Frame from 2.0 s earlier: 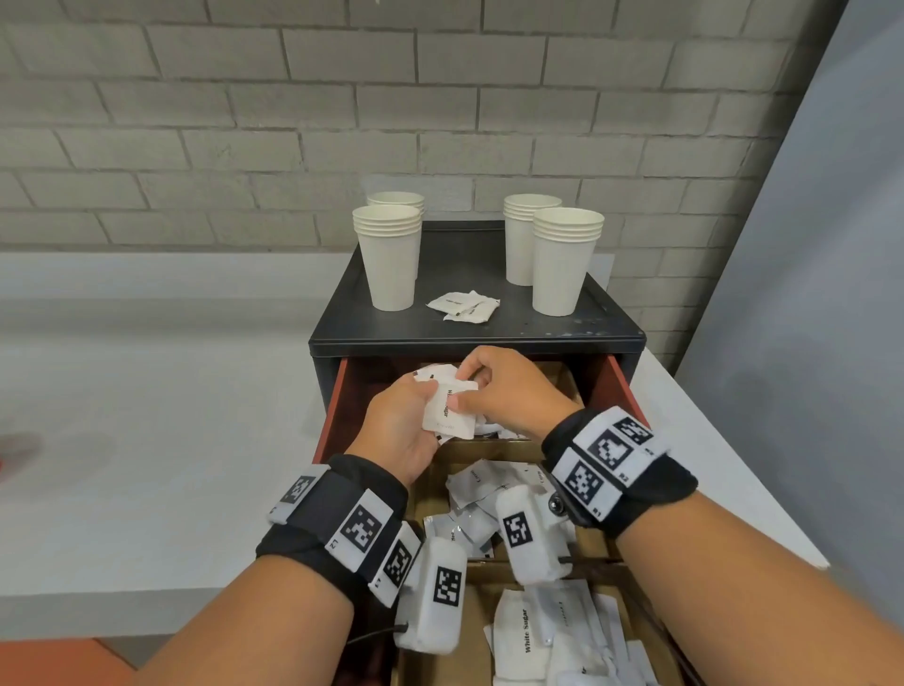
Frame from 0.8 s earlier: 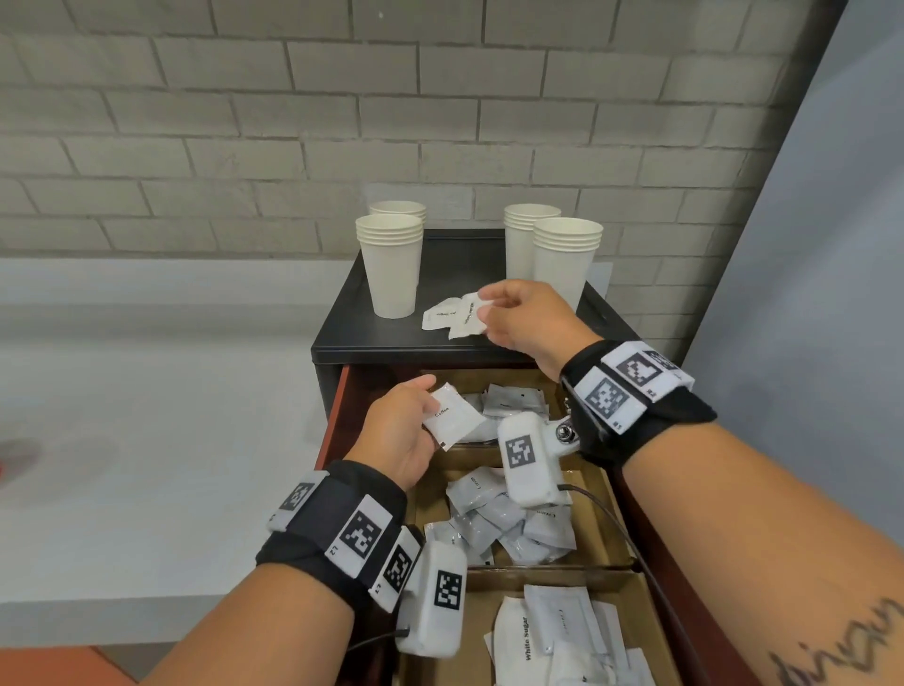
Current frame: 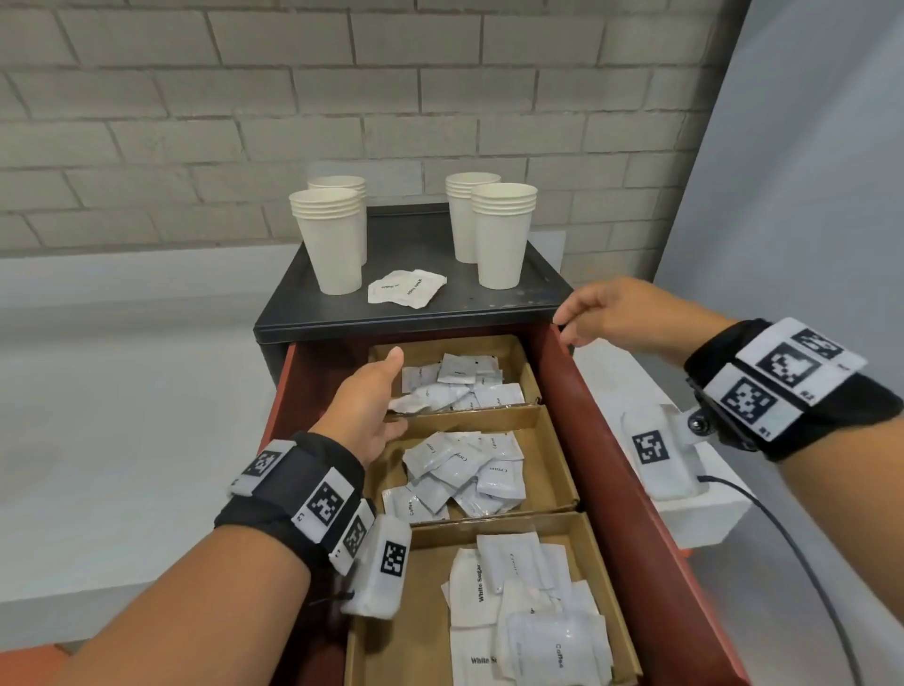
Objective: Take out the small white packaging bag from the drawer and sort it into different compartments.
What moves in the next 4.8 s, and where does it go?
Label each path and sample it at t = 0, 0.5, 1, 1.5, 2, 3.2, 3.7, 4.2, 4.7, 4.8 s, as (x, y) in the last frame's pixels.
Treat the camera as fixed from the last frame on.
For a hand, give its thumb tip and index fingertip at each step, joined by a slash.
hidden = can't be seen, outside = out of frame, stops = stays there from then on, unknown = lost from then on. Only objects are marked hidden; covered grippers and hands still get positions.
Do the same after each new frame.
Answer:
bunch of white packets: (511, 577) (511, 577) (511, 577) (546, 588) (537, 597) (487, 539) (451, 653) (444, 633) (435, 366) (429, 355)
left hand: (406, 353)/(398, 366) (509, 534)/(473, 544) (560, 621)/(513, 560) (573, 674)/(524, 514) (522, 670)/(516, 588) (483, 536)/(503, 530) outside/(473, 589) (447, 675)/(458, 620) (446, 363)/(450, 355) (436, 350)/(443, 341)
right hand: (564, 331)/(553, 326) (568, 391)/(571, 393) (565, 389)/(570, 397) (566, 386)/(569, 397) (565, 385)/(569, 396) (564, 386)/(571, 397) (564, 386)/(568, 397) (565, 387)/(568, 398) (546, 325)/(566, 336) (519, 296)/(519, 297)

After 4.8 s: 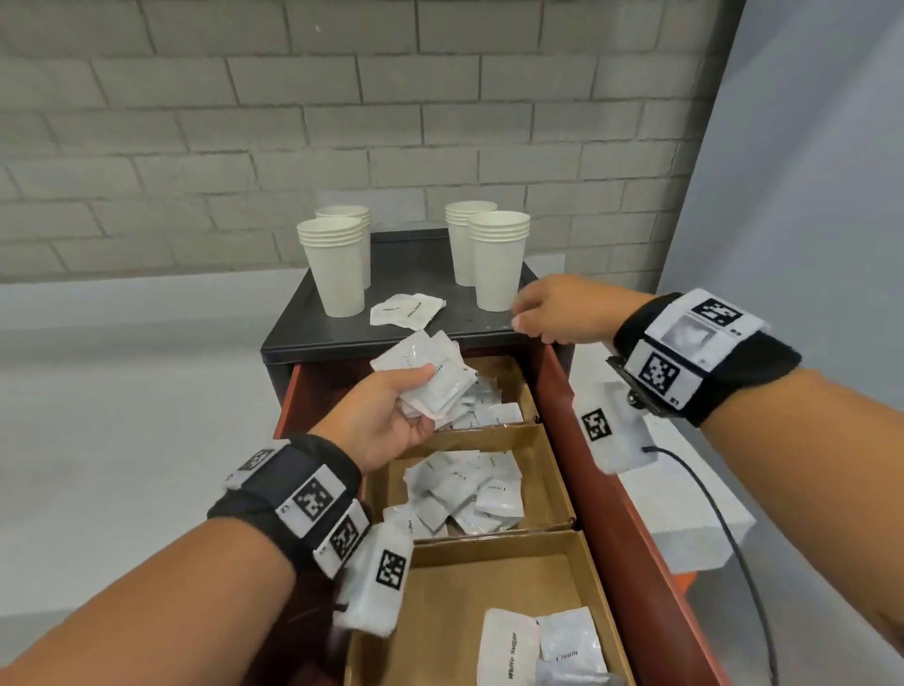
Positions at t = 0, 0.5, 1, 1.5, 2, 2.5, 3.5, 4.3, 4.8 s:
bunch of white packets: (428, 375) (411, 385) (388, 391) (391, 389) (407, 394) (416, 410) (395, 401) (392, 393) (409, 400)
white sugar packet: hidden (442, 367) (433, 323) (415, 311) (415, 311) (415, 311) (415, 311) (415, 311) hidden
small white packet: hidden hidden hidden hidden (400, 378) (425, 371) (455, 403) hidden hidden
white sugar packet: hidden hidden hidden hidden hidden (428, 417) (410, 410) (441, 390) (420, 337)
left hand: (433, 370)/(440, 362) (410, 392)/(415, 371) (390, 391)/(375, 379) (395, 391)/(385, 380) (420, 394)/(414, 379) (418, 408)/(412, 381) (395, 401)/(382, 376) (391, 385)/(383, 377) (388, 389)/(400, 369)
right hand: (512, 318)/(513, 319) (447, 366)/(432, 352) (452, 314)/(441, 300) (452, 318)/(441, 299) (419, 386)/(416, 375) (458, 365)/(446, 365) (472, 391)/(464, 391) (442, 370)/(436, 367) (421, 311)/(422, 312)

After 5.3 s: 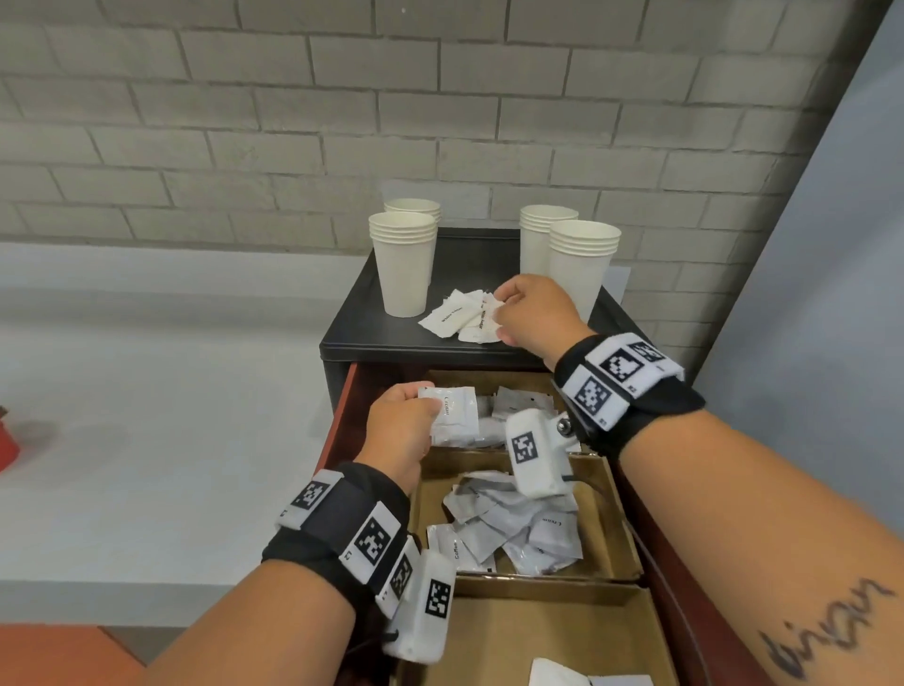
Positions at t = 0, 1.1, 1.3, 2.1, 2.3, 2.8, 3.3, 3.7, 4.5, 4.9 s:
small bunch of white packets: (593, 677) outside outside (619, 630) (570, 450) (475, 369) (429, 370) (446, 383) (436, 398) (460, 409)
white sugar packet: (557, 673) outside outside (584, 672) (567, 493) (502, 398) (494, 289) stops
small white packet: hidden hidden hidden hidden hidden hidden (428, 360) (448, 374) (522, 403) hidden
small white packet: hidden hidden hidden hidden hidden hidden hidden hidden (438, 393) (462, 411)
left hand: (436, 402)/(440, 383) outside/(648, 658) outside/(635, 656) (632, 640)/(640, 627) (584, 444)/(589, 429) (482, 364)/(480, 351) (442, 374)/(436, 357) (456, 378)/(469, 355) (437, 389)/(431, 385) (454, 404)/(450, 390)
right hand: (499, 310)/(489, 295) (639, 441)/(635, 401) (643, 443)/(642, 395) (636, 446)/(639, 398) (633, 431)/(646, 426) (507, 389)/(494, 343) (515, 300)/(507, 287) (446, 381)/(446, 339) (545, 390)/(522, 384) (481, 395)/(480, 381)

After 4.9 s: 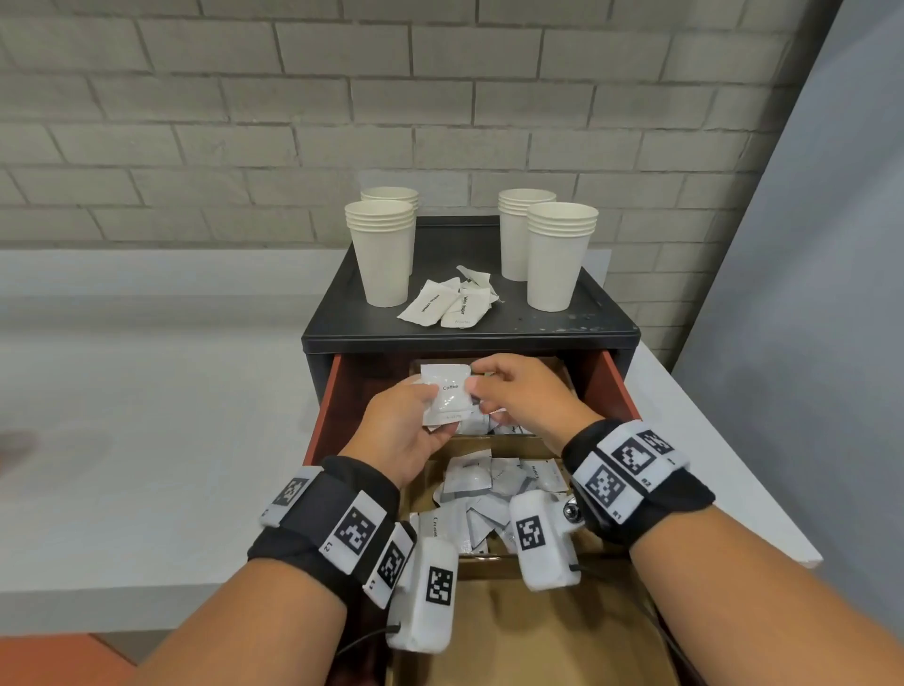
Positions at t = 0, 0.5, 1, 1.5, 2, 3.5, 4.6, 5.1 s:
small bunch of white packets: (446, 395) (445, 395) (495, 475) (495, 475) hidden hidden hidden hidden
small white packet: (449, 397) (505, 409) hidden hidden hidden hidden hidden hidden
bunch of white sugar packets: (451, 301) (451, 301) (451, 301) (451, 301) (451, 301) (404, 390) (436, 398) (437, 399)
white sugar packet: hidden hidden hidden hidden hidden (455, 307) (448, 310) (442, 325)
left hand: (440, 391)/(435, 377) (431, 384)/(431, 375) (437, 395)/(443, 397) (470, 433)/(448, 443) (451, 398)/(454, 424) (368, 344)/(427, 342) (439, 379)/(436, 349) (443, 379)/(439, 347)
right hand: (467, 380)/(465, 366) (522, 375)/(522, 364) (496, 434)/(480, 430) (472, 437)/(472, 427) (471, 326)/(464, 306) (388, 404)/(374, 375) (432, 329)/(442, 283) (452, 337)/(434, 309)

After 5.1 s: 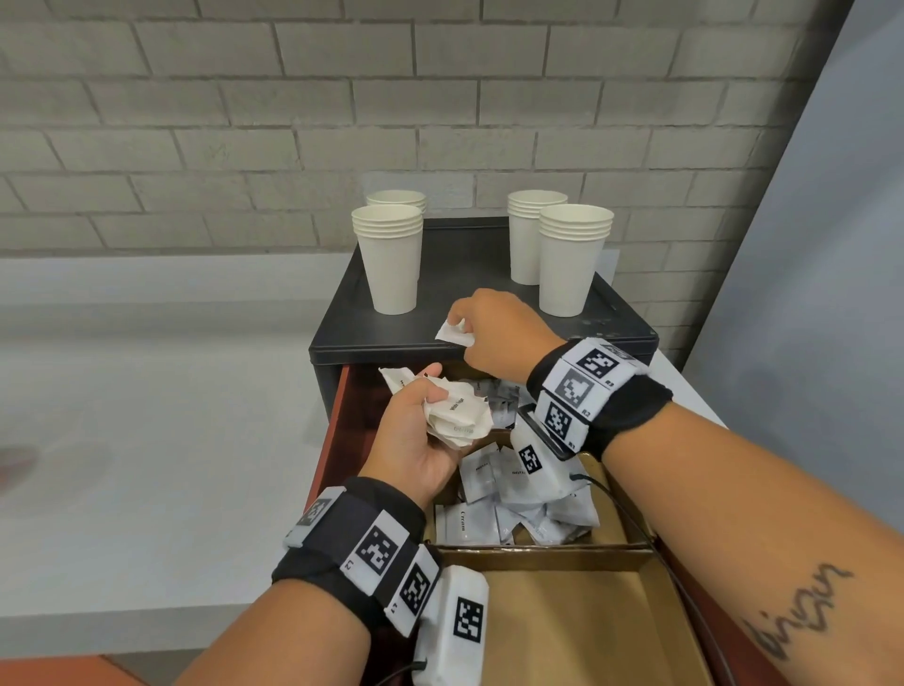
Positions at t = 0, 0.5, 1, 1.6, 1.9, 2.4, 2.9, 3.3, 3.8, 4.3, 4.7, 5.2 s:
bunch of white sugar packets: (449, 410) (449, 408) (452, 413) (451, 414) (453, 419) (460, 414) (469, 411) (467, 417) (472, 420) (474, 430) (479, 432) (472, 420)
white sugar packet: (453, 334) (483, 372) (480, 385) (485, 383) (479, 391) (504, 398) hidden hidden hidden hidden hidden hidden
left hand: (456, 390)/(451, 357) (454, 372)/(458, 356) (456, 374)/(471, 368) (465, 392)/(445, 361) (458, 397)/(443, 363) (458, 404)/(444, 367) (469, 406)/(450, 366) (458, 398)/(447, 373) (475, 407)/(473, 372) (484, 437)/(486, 393) (488, 443)/(501, 395) (462, 409)/(445, 371)
right hand: (464, 346)/(444, 316) (477, 389)/(466, 361) (482, 389)/(463, 368) (457, 390)/(465, 358) (461, 414)/(453, 368) (498, 406)/(492, 370) (489, 375)/(489, 375) (508, 391)/(512, 364) (497, 410)/(486, 383) (465, 439)/(468, 407) (492, 421)/(481, 398) (501, 415)/(491, 393)

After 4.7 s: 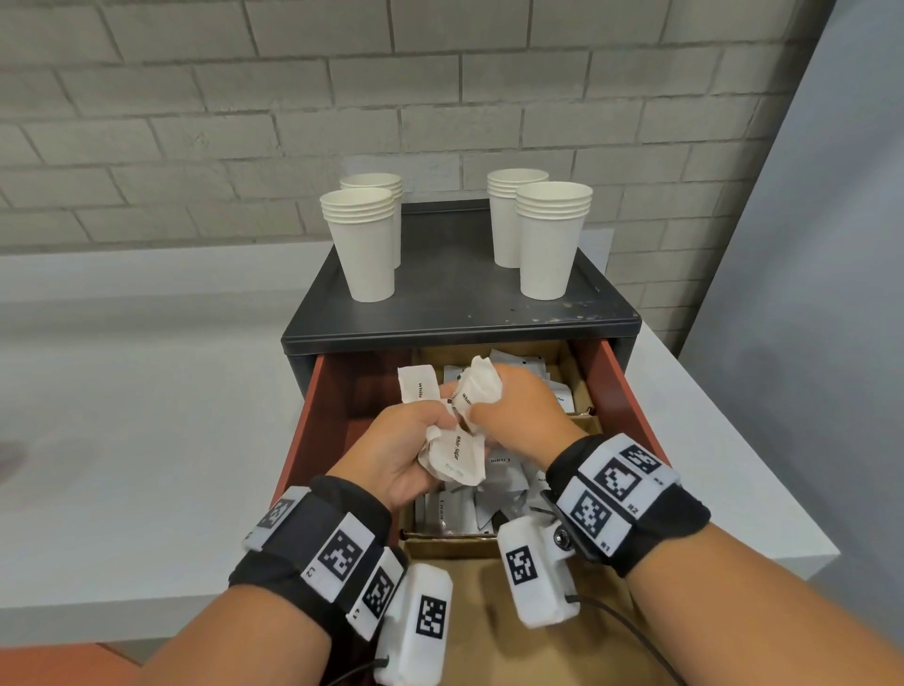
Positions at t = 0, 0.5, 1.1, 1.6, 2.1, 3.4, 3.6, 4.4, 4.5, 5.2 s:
bunch of white sugar packets: (455, 420) (449, 408) (454, 404) (446, 419) (446, 419) (447, 416) (447, 404) (452, 408) (455, 404) (455, 398)
left hand: (463, 432)/(476, 382) (437, 397)/(421, 358) (431, 381)/(443, 372) (445, 391)/(477, 377) (456, 408)/(475, 386) (435, 395)/(435, 356) (431, 394)/(420, 358) (440, 396)/(429, 371) (444, 394)/(431, 371) (434, 394)/(416, 376)
right hand: (469, 408)/(458, 385) (478, 402)/(468, 381) (477, 390)/(482, 360) (430, 429)/(428, 392) (459, 420)/(442, 395) (439, 431)/(437, 406) (467, 404)/(467, 376) (446, 410)/(448, 382) (448, 407)/(450, 378) (458, 399)/(452, 366)

